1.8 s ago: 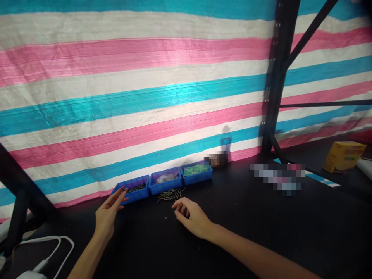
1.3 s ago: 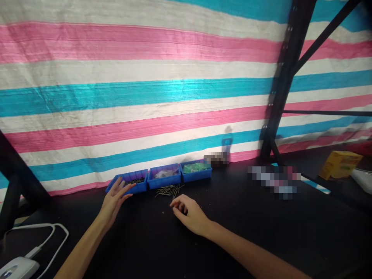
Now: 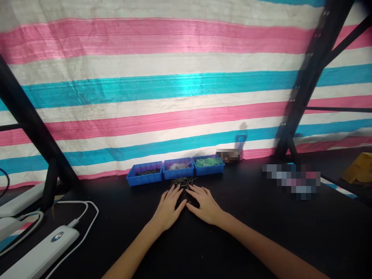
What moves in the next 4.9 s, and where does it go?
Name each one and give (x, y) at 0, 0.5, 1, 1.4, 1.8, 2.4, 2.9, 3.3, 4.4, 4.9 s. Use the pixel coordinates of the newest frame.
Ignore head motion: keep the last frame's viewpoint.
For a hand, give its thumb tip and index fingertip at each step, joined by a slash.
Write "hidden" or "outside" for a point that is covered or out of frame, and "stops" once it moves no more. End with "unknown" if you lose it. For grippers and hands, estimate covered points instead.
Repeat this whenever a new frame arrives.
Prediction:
thin metal pin: hidden hidden hidden hidden hidden hidden (184, 193) (186, 196) (186, 193) (154, 173)
left hand: (185, 202)/(185, 189) (184, 201)/(185, 190) (180, 198)/(185, 192) (179, 196)/(180, 196) (179, 196)/(178, 198) (180, 196)/(176, 200) (183, 193)/(180, 198) (186, 195)/(185, 201) (185, 194)/(185, 195) (154, 176)/(150, 173)

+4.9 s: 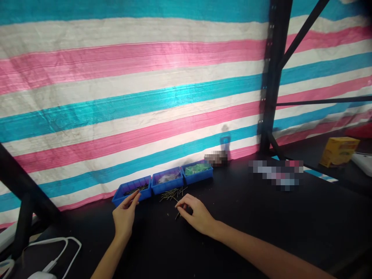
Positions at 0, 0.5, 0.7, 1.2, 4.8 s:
thin metal pin: (141, 191) (130, 193) (132, 193) hidden hidden
left hand: (140, 195)/(137, 191) (130, 193)/(128, 192) (131, 194)/(130, 191) (162, 202)/(162, 195) (175, 216)/(177, 218)

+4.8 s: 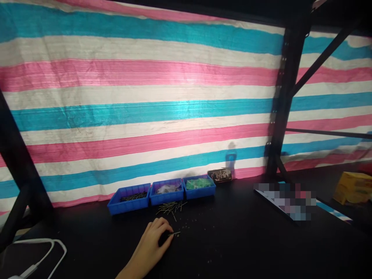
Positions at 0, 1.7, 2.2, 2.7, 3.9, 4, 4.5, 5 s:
thin metal pin: (176, 232) (175, 234) (175, 234) (174, 234) (166, 220) (166, 220) (167, 220) (165, 216)
left hand: (172, 234)/(173, 236) (172, 235)/(173, 236) (172, 235)/(173, 236) (171, 234)/(172, 235) (165, 223)/(167, 222) (165, 222)/(167, 222) (166, 222)/(167, 223) (163, 218)/(164, 216)

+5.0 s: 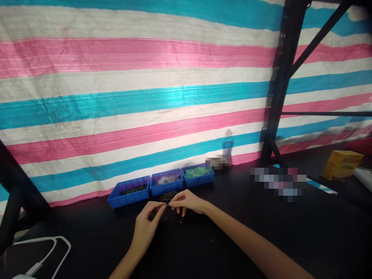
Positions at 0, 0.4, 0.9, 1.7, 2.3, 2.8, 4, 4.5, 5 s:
thin metal pin: (167, 205) (132, 192) hidden hidden hidden hidden hidden hidden hidden
left hand: (164, 207)/(165, 206) (133, 195)/(130, 192) (128, 195)/(125, 186) (171, 222)/(174, 207) (171, 222)/(174, 209) (171, 223)/(174, 208) (169, 218)/(172, 218) (165, 215)/(169, 210) (166, 213)/(168, 206)

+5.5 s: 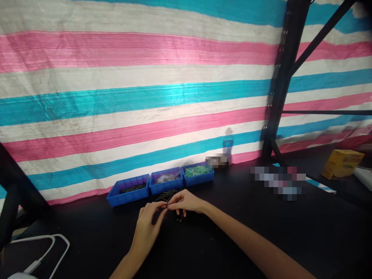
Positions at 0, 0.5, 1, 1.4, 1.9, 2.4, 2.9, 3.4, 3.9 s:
thin metal pin: (167, 206) (168, 207) (167, 206) (168, 208) (167, 207) (170, 211) (166, 205) (127, 191) hidden
left hand: (165, 210)/(166, 205) (167, 212)/(167, 206) (166, 211)/(165, 204) (167, 211)/(165, 203) (166, 208)/(165, 206) (171, 213)/(170, 213) (163, 205)/(163, 204) (127, 193)/(127, 191) (133, 192)/(134, 188)
right hand: (169, 209)/(166, 207) (169, 208)/(167, 208) (169, 213)/(164, 208) (169, 218)/(167, 215) (169, 213)/(166, 211) (169, 208)/(169, 210) (169, 210)/(168, 210) stops

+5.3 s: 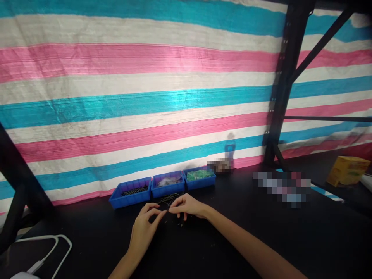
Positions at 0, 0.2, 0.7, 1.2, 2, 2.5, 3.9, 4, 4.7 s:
left hand: (164, 212)/(164, 216) (164, 211)/(165, 213) (165, 212)/(165, 215) (166, 215)/(165, 216) (169, 218)/(173, 217) (169, 218)/(173, 217) (170, 220)/(175, 214) (170, 220)/(175, 214) (167, 212)/(166, 208)
right hand: (170, 212)/(169, 212) (170, 213)/(169, 213) (170, 212)/(170, 213) (170, 210)/(169, 212) (169, 214)/(169, 212) (169, 215)/(169, 212) (176, 211)/(173, 202) (177, 212)/(173, 203) (173, 212)/(170, 204)

